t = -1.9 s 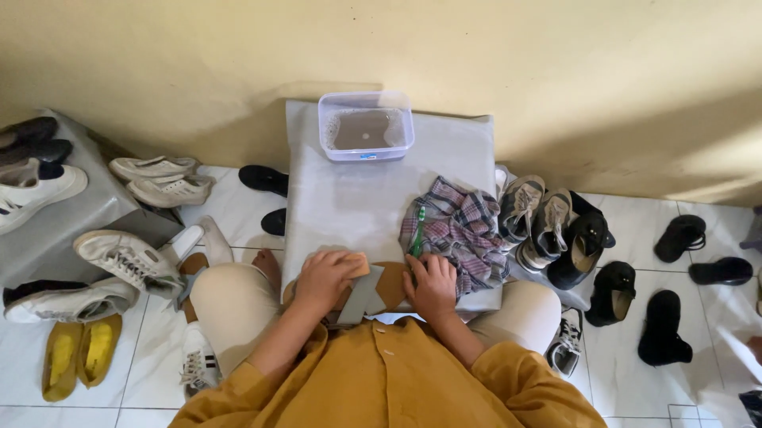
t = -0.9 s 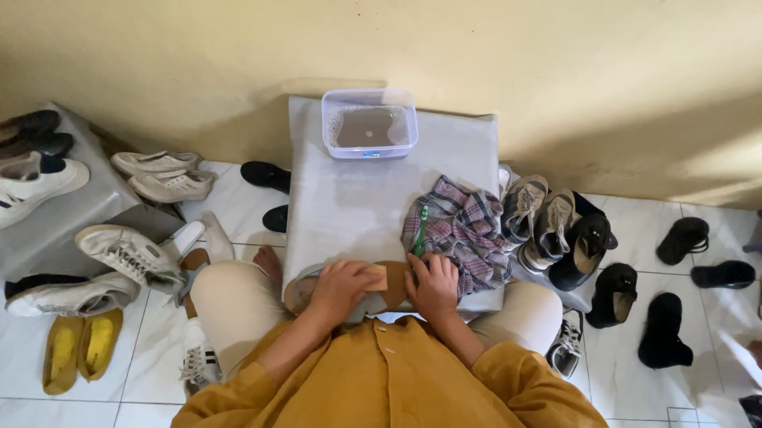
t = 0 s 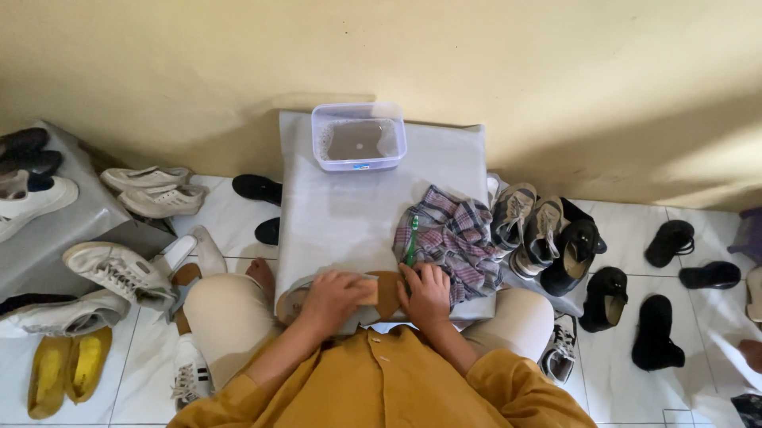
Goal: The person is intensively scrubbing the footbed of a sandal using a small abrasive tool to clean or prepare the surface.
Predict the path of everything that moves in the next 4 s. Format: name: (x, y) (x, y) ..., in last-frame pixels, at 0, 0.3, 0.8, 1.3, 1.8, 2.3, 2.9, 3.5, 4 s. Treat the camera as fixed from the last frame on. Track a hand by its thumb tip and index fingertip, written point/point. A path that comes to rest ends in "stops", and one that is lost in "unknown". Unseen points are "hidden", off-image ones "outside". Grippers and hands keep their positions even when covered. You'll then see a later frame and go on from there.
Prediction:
small wooden scrub brush: (361, 291) (349, 280) (368, 301) (374, 309) (371, 308) (350, 284) (369, 303) (366, 302) (350, 284)
left hand: (355, 306)/(369, 291) (344, 293)/(359, 279) (362, 312)/(377, 302) (370, 322)/(384, 308) (370, 320)/(381, 307) (349, 298)/(359, 284) (369, 314)/(379, 303) (365, 315)/(374, 305) (351, 296)/(360, 284)

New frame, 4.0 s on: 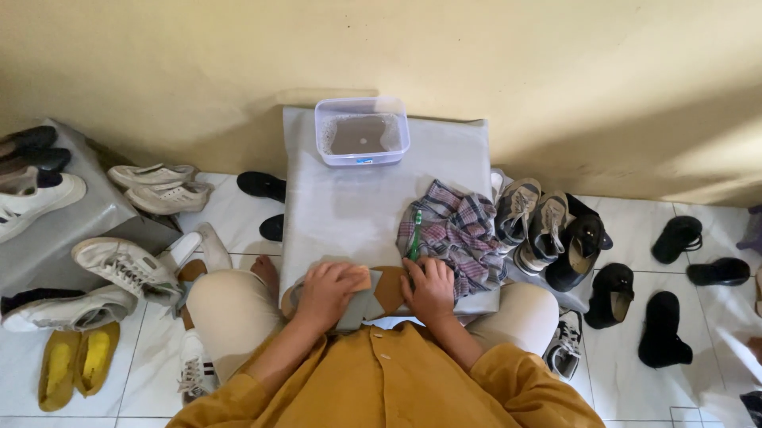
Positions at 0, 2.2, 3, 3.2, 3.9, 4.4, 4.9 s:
small wooden scrub brush: (354, 278) (323, 306) (372, 294) (365, 282) (374, 289) (371, 289) (356, 279)
left hand: (355, 290)/(364, 278) outside (372, 308)/(380, 287) (371, 302)/(376, 280) (379, 303)/(380, 285) (375, 303)/(376, 286) (360, 292)/(362, 275)

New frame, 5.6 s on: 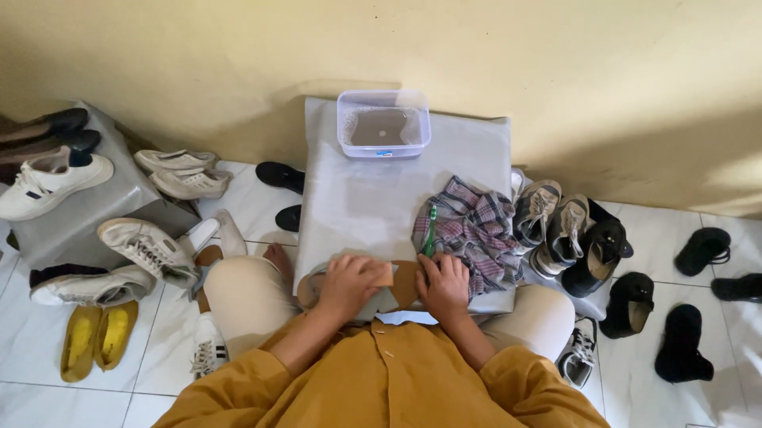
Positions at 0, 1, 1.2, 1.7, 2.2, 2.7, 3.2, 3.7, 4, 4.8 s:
small wooden scrub brush: (376, 275) (368, 266) (381, 285) (371, 273) (368, 266) (377, 271) (388, 288) (386, 295) (378, 274) (374, 274)
left hand: (381, 292)/(386, 274) (369, 281)/(376, 261) (381, 300)/(391, 281) (372, 288)/(378, 270) (372, 281)/(378, 261) (378, 284)/(383, 266) (387, 306)/(397, 285) (383, 310)/(397, 290) (378, 290)/(387, 271) (377, 288)/(385, 270)

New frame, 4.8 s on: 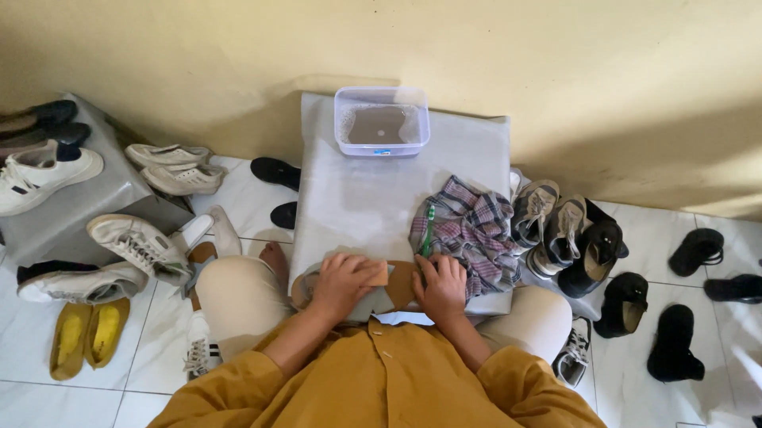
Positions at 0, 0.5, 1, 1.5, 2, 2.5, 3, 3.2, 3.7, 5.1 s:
small wooden scrub brush: (370, 275) (379, 279) (377, 283) (381, 290) (388, 301) (382, 297) (377, 290) (377, 283) (385, 291) (351, 260)
tan sandal with grey cross straps: (367, 289) (367, 289) (368, 289) (367, 289) (367, 287) (368, 287) (367, 287) (368, 289) (366, 288) (378, 259)
left hand: (373, 289)/(381, 270) (378, 295)/(389, 274) (376, 299)/(386, 280) (379, 304)/(391, 285) (384, 315)/(396, 295) (380, 309)/(391, 291) (378, 302)/(388, 285) (377, 296)/(382, 279) (385, 307)/(396, 288) (354, 263)/(352, 245)
right hand: (416, 272)/(419, 259) (416, 273)/(418, 260) (416, 273)/(419, 260) (416, 272)/(419, 260) (416, 273)/(419, 260) (417, 273)/(419, 259) (416, 273)/(419, 260) (416, 273)/(419, 260) (416, 273)/(420, 260) (408, 266)/(404, 247)

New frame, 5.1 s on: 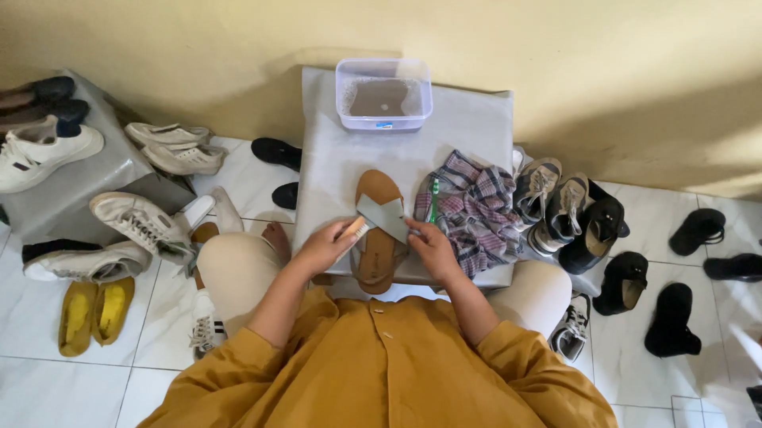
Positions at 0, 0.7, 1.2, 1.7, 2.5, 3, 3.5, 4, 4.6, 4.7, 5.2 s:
small wooden scrub brush: (352, 231) (363, 195) (382, 185) (383, 186) (390, 210) (380, 203) (366, 193) (373, 199) (366, 194) (374, 199) (367, 197)
left hand: (355, 233)/(353, 217) (364, 211)/(371, 188) (383, 203)/(389, 183) (381, 198)/(387, 179) (385, 225)/(393, 205) (377, 215)/(384, 196) (367, 210)/(371, 189) (371, 216)/(376, 195) (367, 212)/(372, 190) (372, 215)/(378, 193) (365, 213)/(371, 191)
right hand: (409, 238)/(405, 220) (393, 271)/(390, 259) (395, 269)/(391, 258) (396, 269)/(391, 257) (395, 269)/(391, 257) (397, 270)/(393, 257) (401, 274)/(397, 257) stops

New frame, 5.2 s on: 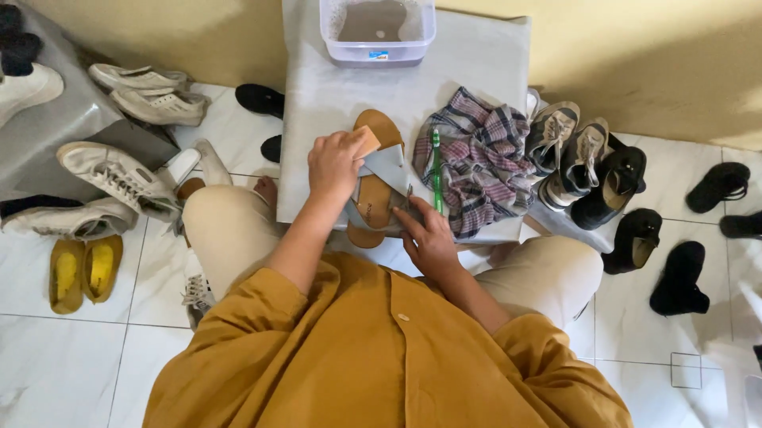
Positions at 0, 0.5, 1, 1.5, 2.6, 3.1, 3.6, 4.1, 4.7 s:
small wooden scrub brush: (362, 144) (363, 139) (364, 140) (381, 157) (380, 156) (393, 168) (392, 170) (378, 170) (438, 194)
left hand: (360, 163)/(367, 137) (362, 160)/(368, 134) (362, 162)/(368, 134) (378, 174)/(387, 149) (378, 174)/(386, 149) (389, 186)/(396, 159) (390, 185)/(395, 162) (378, 185)/(388, 148) (409, 183)/(391, 142)
right hand: (404, 232)/(395, 209) (403, 232)/(395, 209) (404, 231)/(396, 210) (404, 231)/(396, 209) (404, 231)/(395, 211) (404, 231)/(396, 211) (404, 230)/(396, 211) (423, 217)/(429, 189) (438, 211)/(458, 181)

